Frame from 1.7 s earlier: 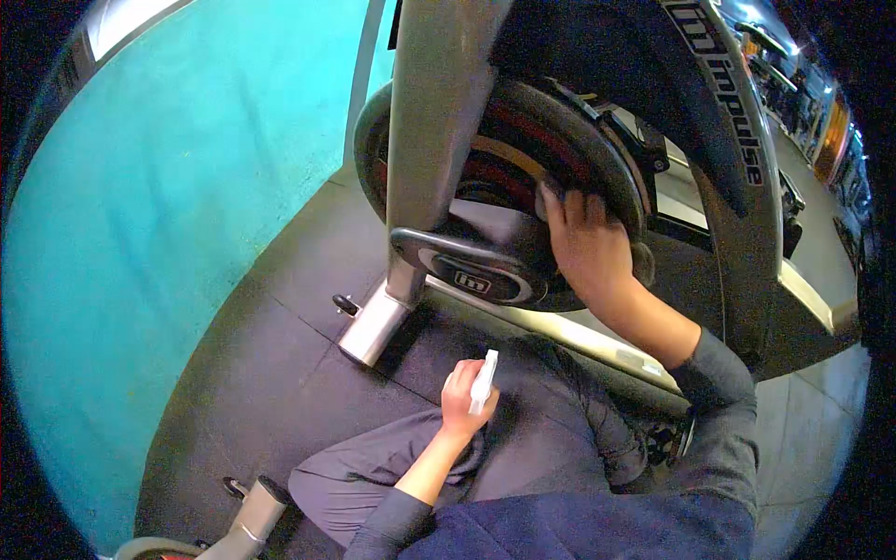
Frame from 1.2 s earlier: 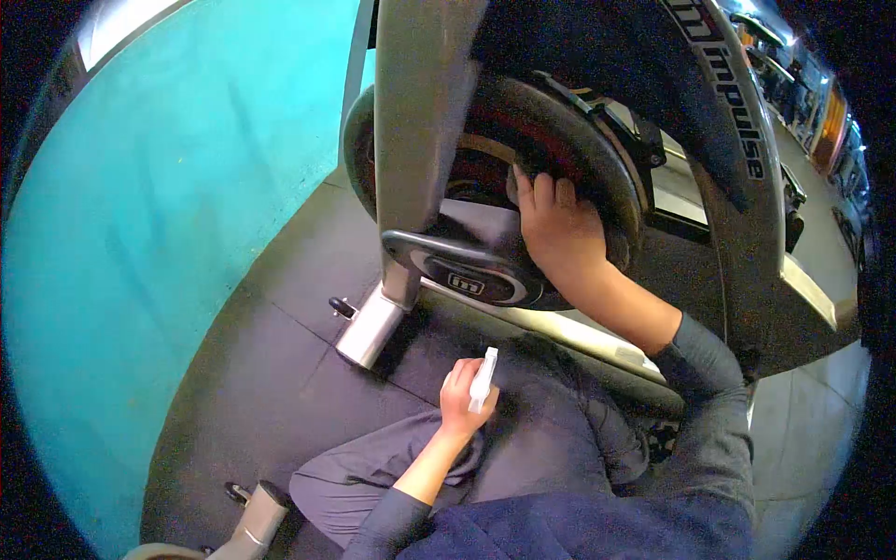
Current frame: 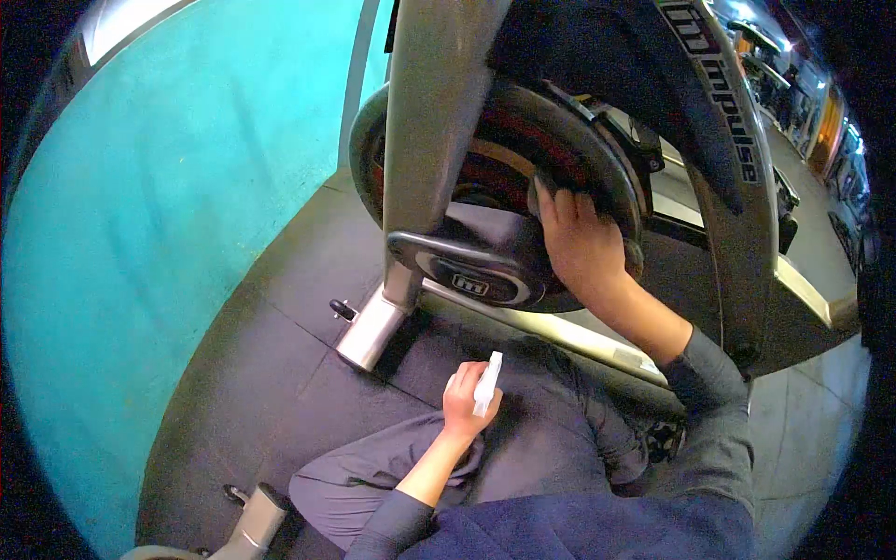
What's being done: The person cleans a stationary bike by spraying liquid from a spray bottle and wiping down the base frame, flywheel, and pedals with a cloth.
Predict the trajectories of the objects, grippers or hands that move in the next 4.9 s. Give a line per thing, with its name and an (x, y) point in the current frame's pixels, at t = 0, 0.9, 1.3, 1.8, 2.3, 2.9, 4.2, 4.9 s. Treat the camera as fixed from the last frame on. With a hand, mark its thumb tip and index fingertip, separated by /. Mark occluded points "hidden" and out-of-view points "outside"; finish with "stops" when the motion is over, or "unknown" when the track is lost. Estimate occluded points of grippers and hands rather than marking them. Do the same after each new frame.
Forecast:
spray bottle with white trigger head: (486, 388) (486, 397) (483, 391) (487, 390) (482, 398) (463, 392) (473, 390) (485, 387)
dark gray cleaning cloth: (563, 209) (558, 212) (532, 193) (545, 203) (539, 192) (494, 149) (585, 235) (589, 278)
left hand: (495, 387)/(486, 365) (493, 392)/(484, 371) (491, 389)/(484, 367) (493, 388)/(485, 367) (487, 391)/(481, 374) (474, 383)/(468, 371) (483, 387)/(478, 367) (496, 387)/(489, 366)
right hand: (556, 221)/(544, 180) (554, 225)/(541, 185) (537, 212)/(520, 173) (548, 215)/(535, 181) (542, 203)/(527, 170) (490, 164)/(475, 136) (577, 248)/(589, 215) (582, 293)/(598, 260)

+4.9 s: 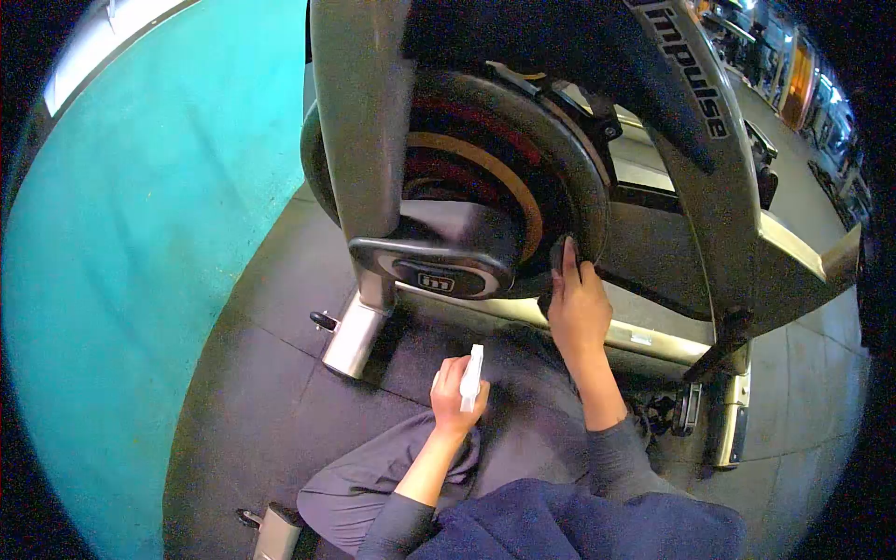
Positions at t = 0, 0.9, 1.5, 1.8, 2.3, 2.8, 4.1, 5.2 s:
dark gray cleaning cloth: (560, 259) (541, 253) (538, 241) (523, 212) (560, 232) (555, 274) (603, 298) (707, 271)
right hand: (555, 275)/(568, 238) (543, 269)/(539, 229) (536, 261)/(532, 221) (521, 232)/(517, 192) (554, 252)/(558, 211) (549, 290)/(555, 257) (606, 281)/(626, 252) (717, 283)/(755, 267)

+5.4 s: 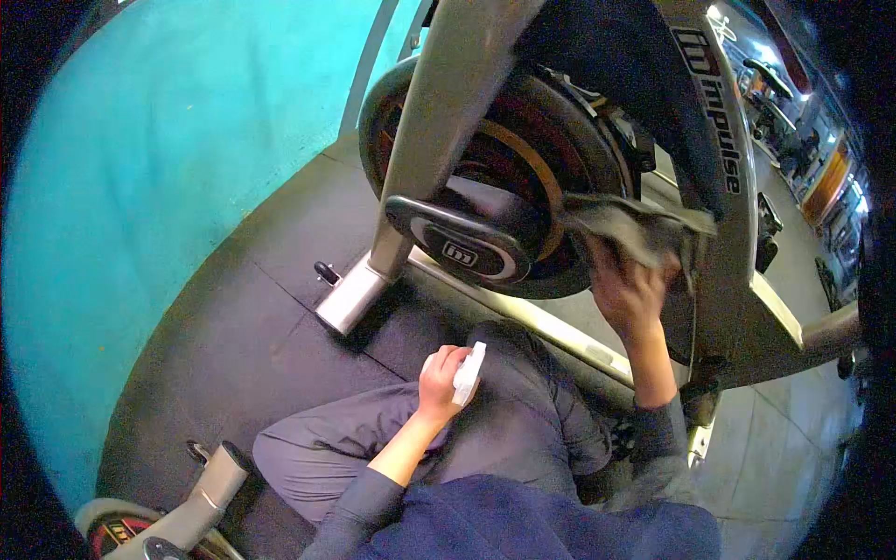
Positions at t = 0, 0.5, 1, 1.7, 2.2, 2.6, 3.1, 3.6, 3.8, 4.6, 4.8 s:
dark gray cleaning cloth: (637, 230) (574, 290) (552, 287) (559, 292) (548, 283) (595, 223) (558, 292) (585, 214) stops
right hand: (605, 256)/(592, 224) (549, 299)/(549, 274) (520, 297)/(518, 276) (536, 298)/(531, 274) (513, 289)/(510, 269) (574, 256)/(562, 231) (528, 306)/(519, 281) (559, 249)/(552, 224) (555, 250)/(550, 224) (558, 258)/(553, 229) (553, 253)/(546, 221)

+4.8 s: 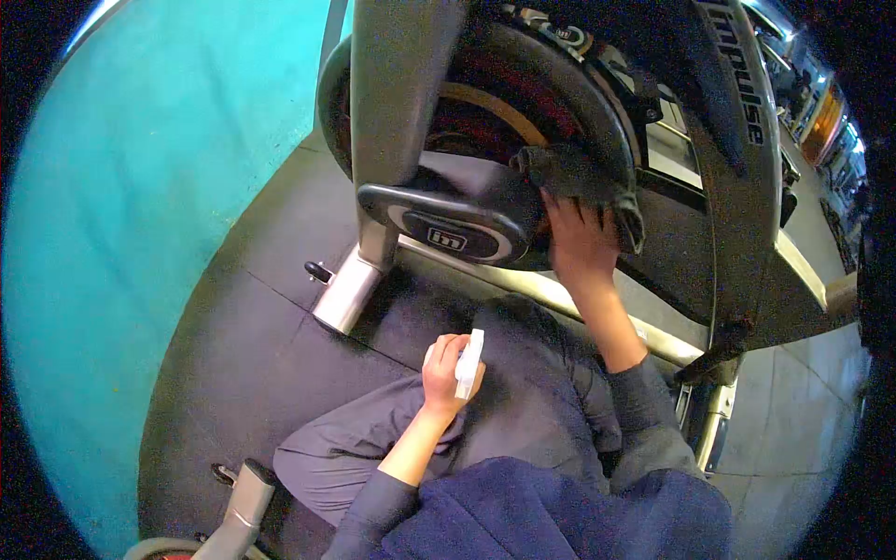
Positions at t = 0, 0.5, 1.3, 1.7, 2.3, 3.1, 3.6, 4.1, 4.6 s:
spray bottle with white trigger head: (468, 368) (464, 372) (465, 363) (460, 364) (470, 371) (469, 371) (447, 372) (369, 411) (377, 506)
dark gray cleaning cloth: (578, 181) (568, 257) (576, 250) (579, 185) (584, 224) (567, 258) (496, 320) (447, 332) (400, 466)
left hand: (474, 358)/(466, 338) (473, 363)/(464, 343) (472, 356)/(466, 336) (467, 355)/(463, 336) (479, 362)/(469, 342) (475, 362)/(466, 343) (459, 362)/(447, 346) (378, 409)/(369, 382) (388, 506)/(403, 488)
right hand: (552, 223)/(540, 187) (542, 277)/(534, 254) (553, 271)/(541, 248) (558, 227)/(545, 191) (560, 252)/(547, 217) (535, 282)/(527, 258) (529, 313)/(511, 281) (484, 352)/(471, 280) (447, 486)/(397, 449)

